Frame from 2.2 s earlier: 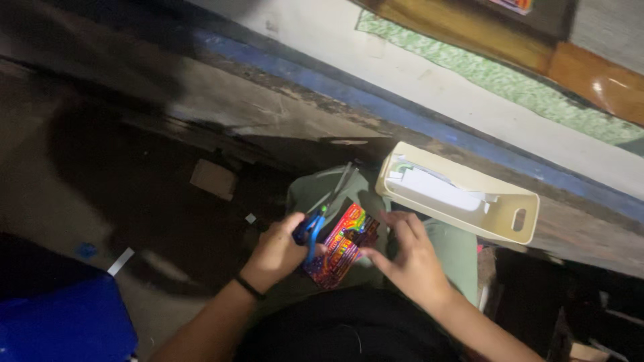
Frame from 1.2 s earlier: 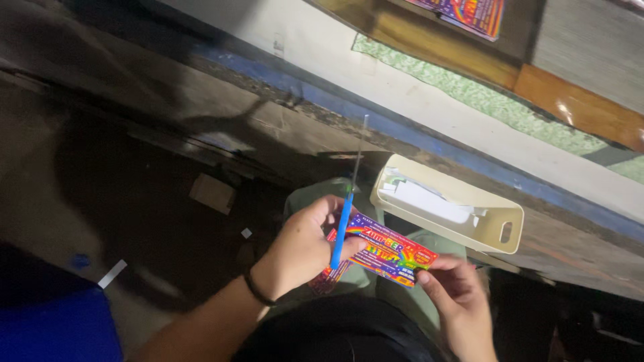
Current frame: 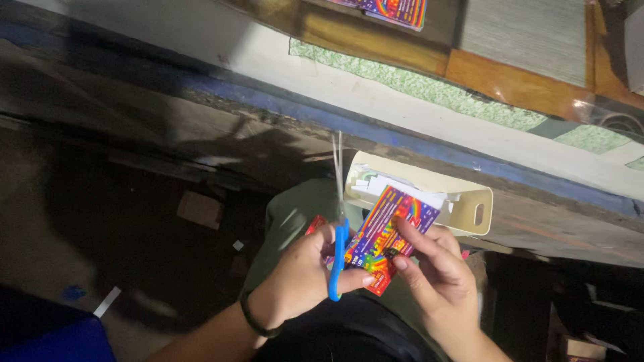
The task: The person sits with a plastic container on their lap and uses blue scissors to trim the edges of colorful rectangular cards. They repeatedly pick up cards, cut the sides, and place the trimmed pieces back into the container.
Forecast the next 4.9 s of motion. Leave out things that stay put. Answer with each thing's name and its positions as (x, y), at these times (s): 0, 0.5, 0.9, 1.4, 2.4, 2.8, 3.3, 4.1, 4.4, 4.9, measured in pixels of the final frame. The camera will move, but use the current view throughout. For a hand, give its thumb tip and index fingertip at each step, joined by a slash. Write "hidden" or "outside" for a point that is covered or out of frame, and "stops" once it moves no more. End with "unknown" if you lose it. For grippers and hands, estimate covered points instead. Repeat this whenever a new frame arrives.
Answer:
blue-handled scissors: (342, 221) (341, 224) (340, 224) (381, 234) (388, 224) (415, 243) (436, 220) (382, 279) stops
colorful rainbow card: (390, 239) (393, 242) (395, 243) (428, 262) (446, 272) (412, 305) (422, 307) (435, 316) (437, 319) (438, 321)
left hand: (368, 278)/(365, 241) (366, 280)/(363, 241) (366, 282)/(358, 244) (391, 287)/(380, 248) (397, 285)/(392, 245) (387, 287)/(382, 256) (399, 272)/(398, 236) (325, 304)/(321, 291) (319, 306)/(323, 291) (325, 307)/(319, 295)
right hand: (396, 265)/(401, 228) (404, 262)/(405, 233) (410, 262)/(411, 233) (397, 268)/(395, 243) (431, 269)/(408, 254) (453, 313)/(452, 295) (412, 291)/(397, 276) (430, 306)/(418, 287) stops

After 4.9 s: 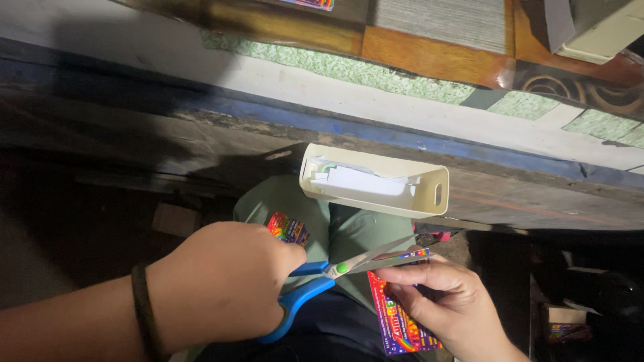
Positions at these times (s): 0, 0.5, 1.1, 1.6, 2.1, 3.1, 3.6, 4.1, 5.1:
blue-handled scissors: (338, 269) (338, 270) (342, 273) (346, 277) (351, 279) (377, 201) (343, 261) (360, 262) (356, 269)
colorful rainbow card: (404, 304) (403, 303) (406, 307) (410, 312) (407, 315) (434, 237) (462, 251) (464, 262) (455, 269)
left hand: (277, 301)/(273, 291) (277, 296)/(274, 291) (273, 295)/(270, 292) (281, 296)/(281, 293) (287, 298)/(279, 302) (383, 259)/(377, 224) (297, 287)/(285, 271) (302, 292)/(291, 282) (276, 303)/(282, 290)
right hand: (397, 294)/(384, 273) (397, 292)/(384, 273) (402, 297)/(385, 277) (406, 299)/(387, 283) (398, 301)/(381, 286) (395, 245)/(391, 237) (429, 247)/(418, 234) (427, 257)/(424, 236) (427, 264)/(406, 241)

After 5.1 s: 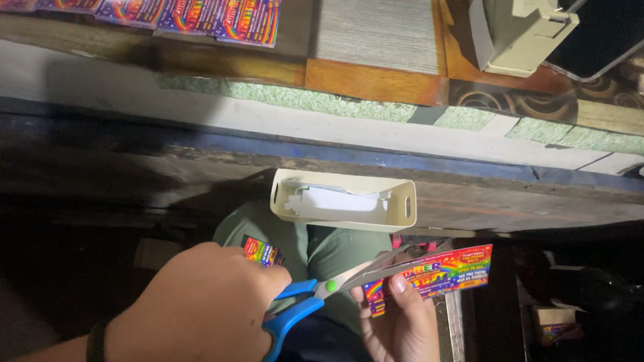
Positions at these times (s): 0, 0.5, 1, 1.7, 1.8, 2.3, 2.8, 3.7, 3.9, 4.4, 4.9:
blue-handled scissors: (327, 289) (326, 294) (327, 294) (334, 290) (333, 289) (334, 290) stops
colorful rainbow card: (427, 279) (428, 281) (425, 280) (416, 286) (416, 286) (415, 287) (405, 292) (405, 294) (403, 292) stops
left hand: (249, 330)/(256, 315) (246, 342)/(249, 319) (250, 343)/(255, 320) (262, 336)/(265, 311) (261, 336)/(267, 312) (259, 326)/(263, 314) (287, 334)/(271, 313) (295, 327)/(276, 309) (297, 331)/(276, 312) (279, 331)/(273, 309) (288, 327)/(267, 314)
right hand: (399, 276)/(381, 255) (396, 281)/(380, 260) (391, 280)/(378, 265) (382, 286)/(374, 265) (382, 286)/(374, 265) (384, 288)/(371, 273) (367, 297)/(357, 281) stops

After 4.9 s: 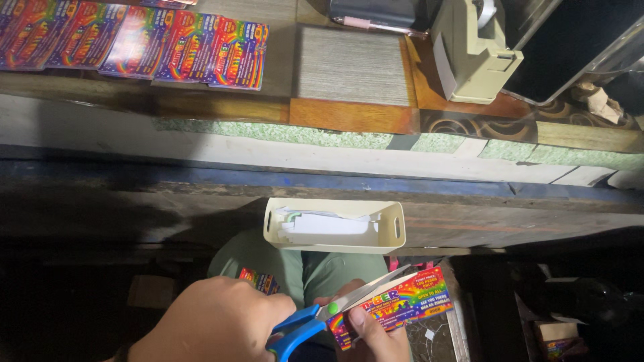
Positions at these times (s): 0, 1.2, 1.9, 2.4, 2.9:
blue-handled scissors: (330, 311) (335, 313) (339, 313) (310, 321) (278, 253)
colorful rainbow card: (390, 306) (384, 311) (380, 315) (355, 323) (348, 291)
left hand: (283, 348)/(262, 338) (290, 347)/(273, 333) (288, 343)/(289, 330) (283, 327)/(285, 312) (281, 257)/(287, 264)
right hand: (360, 313)/(347, 297) (341, 320)/(333, 308) (334, 323)/(327, 307) (338, 311)/(337, 292) (329, 295)/(337, 267)

